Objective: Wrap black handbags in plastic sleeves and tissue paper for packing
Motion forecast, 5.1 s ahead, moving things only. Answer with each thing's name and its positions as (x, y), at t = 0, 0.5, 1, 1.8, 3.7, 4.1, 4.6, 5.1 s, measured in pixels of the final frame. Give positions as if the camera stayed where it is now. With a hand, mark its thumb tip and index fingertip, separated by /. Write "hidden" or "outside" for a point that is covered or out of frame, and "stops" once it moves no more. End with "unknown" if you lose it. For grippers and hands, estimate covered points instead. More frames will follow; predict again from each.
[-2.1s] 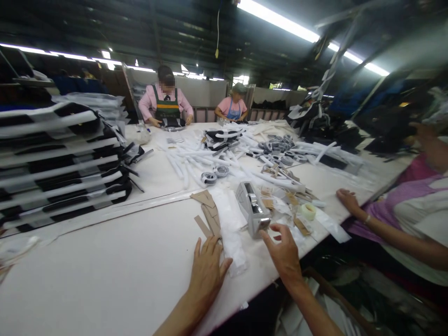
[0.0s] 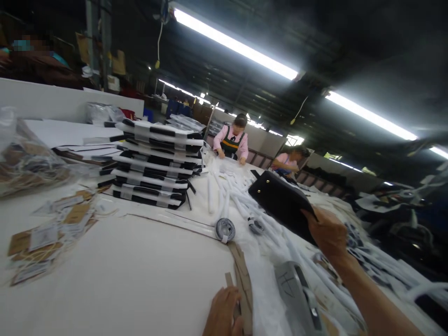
black handbag: (281, 202) (172, 278) (147, 328) outside outside outside outside hidden
left hand: (235, 321)/(241, 300) (110, 275)/(128, 270) (108, 273)/(107, 259) (149, 286)/(178, 283) (169, 301)/(201, 269) outside outside/(148, 293) outside
right hand: (306, 209)/(308, 209) (221, 319)/(210, 293) outside/(167, 335) outside/(246, 304) (237, 261)/(221, 234) (249, 249)/(240, 225) outside/(184, 309) outside/(146, 298)

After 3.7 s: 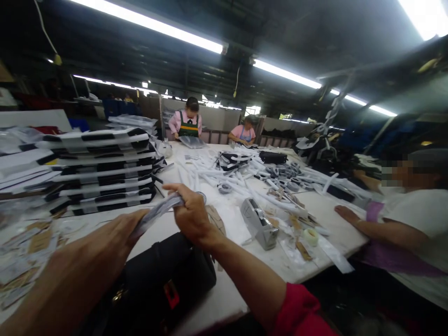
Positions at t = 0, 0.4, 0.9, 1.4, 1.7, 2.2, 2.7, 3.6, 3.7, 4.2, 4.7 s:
black handbag: (161, 283) (149, 282) (129, 297) (112, 313) (122, 302) (113, 306) (157, 282) (164, 275) (165, 275) (156, 266) (164, 245)
left hand: (137, 234)/(152, 210) (138, 266)/(145, 258) (130, 264)/(123, 238) (97, 280)/(105, 275) (110, 279)/(123, 270) (84, 293)/(81, 260) (163, 252)/(157, 235) (106, 310)/(110, 298) (107, 309)/(108, 303) (118, 309)/(114, 328) (168, 267)/(167, 264)
right hand: (173, 197)/(160, 188) (193, 194)/(186, 185) (148, 264)/(155, 238) (118, 265)/(122, 240) (142, 231)/(149, 207) (159, 208)/(151, 203) (194, 185)/(187, 186) (198, 281)/(200, 253) (198, 278)/(202, 251) (181, 266)/(181, 237) (187, 235)/(182, 222)

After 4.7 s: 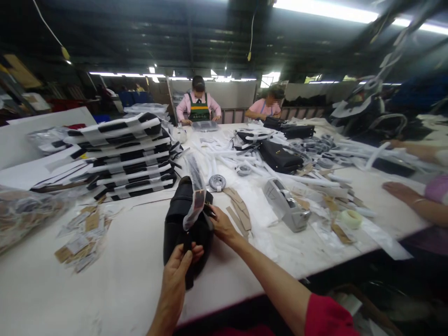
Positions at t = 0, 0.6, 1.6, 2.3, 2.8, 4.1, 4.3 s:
black handbag: (188, 227) (190, 219) stops
clear plastic sleeve: hidden hidden hidden hidden (271, 265) outside outside
left hand: (193, 249)/(192, 244) (191, 247)/(191, 243) (188, 251)/(189, 248) (189, 251)/(190, 247) (190, 251)/(190, 247) (160, 285)/(160, 294) (154, 281)/(158, 289)
right hand: (208, 217)/(202, 205) (257, 219)/(257, 209) (258, 205)/(256, 196) (250, 231)/(249, 230) (281, 268)/(273, 257) (181, 277)/(187, 268) (178, 279)/(184, 278)

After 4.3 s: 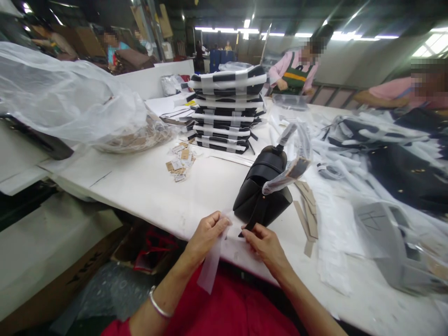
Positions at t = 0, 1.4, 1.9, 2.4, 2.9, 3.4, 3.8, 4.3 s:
black handbag: (263, 189) (265, 190) (266, 188) (267, 185) (267, 185) (266, 186) (265, 184) (267, 181)
clear plastic sleeve: (211, 260) (226, 262) (247, 238) (254, 221) (251, 226) (253, 228) (241, 236) (242, 239)
left hand: (231, 220)/(229, 226) (235, 248)/(231, 249) (247, 234)/(236, 236) (253, 199)/(250, 205) (251, 207)/(247, 214) (259, 211)/(251, 214) (254, 217)/(245, 219) (251, 208)/(245, 213)

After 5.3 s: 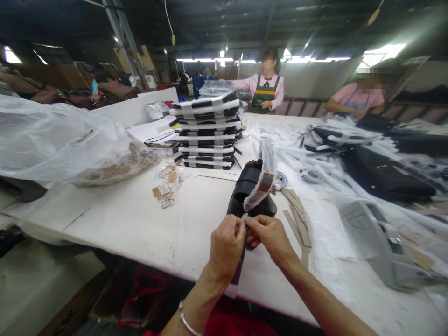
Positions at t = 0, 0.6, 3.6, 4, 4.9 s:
black handbag: (252, 194) (250, 197) (254, 204) (252, 206) (245, 200)
clear plastic sleeve: (239, 264) (245, 226) (243, 248) (244, 248) (239, 257)
left hand: (241, 223)/(243, 231) (245, 241)/(251, 227) (256, 227)/(246, 231) (252, 226)/(247, 234) (246, 228)/(248, 238)

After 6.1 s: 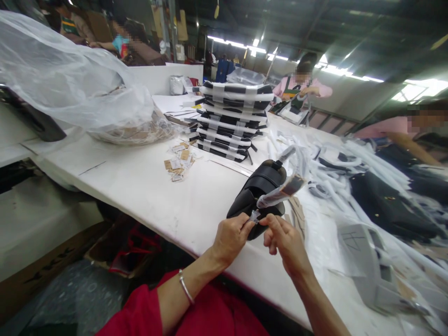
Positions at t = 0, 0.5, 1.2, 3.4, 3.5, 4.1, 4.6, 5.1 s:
black handbag: (258, 194) (258, 193) (257, 194) (239, 222) (239, 223) (243, 224) (250, 208) (254, 209)
left hand: (253, 221)/(250, 232) (254, 224)/(251, 234) (254, 224)/(252, 234) (220, 238)/(215, 215) (222, 239)/(219, 214) (221, 255)/(228, 235) (231, 216)/(235, 203) (235, 236)/(234, 238)
right hand: (264, 213)/(258, 224) (253, 217)/(260, 228) (252, 218)/(246, 229) (292, 215)/(295, 219) (291, 217)/(293, 221) (318, 202)/(305, 205) (289, 213)/(271, 203) (304, 228)/(293, 223)

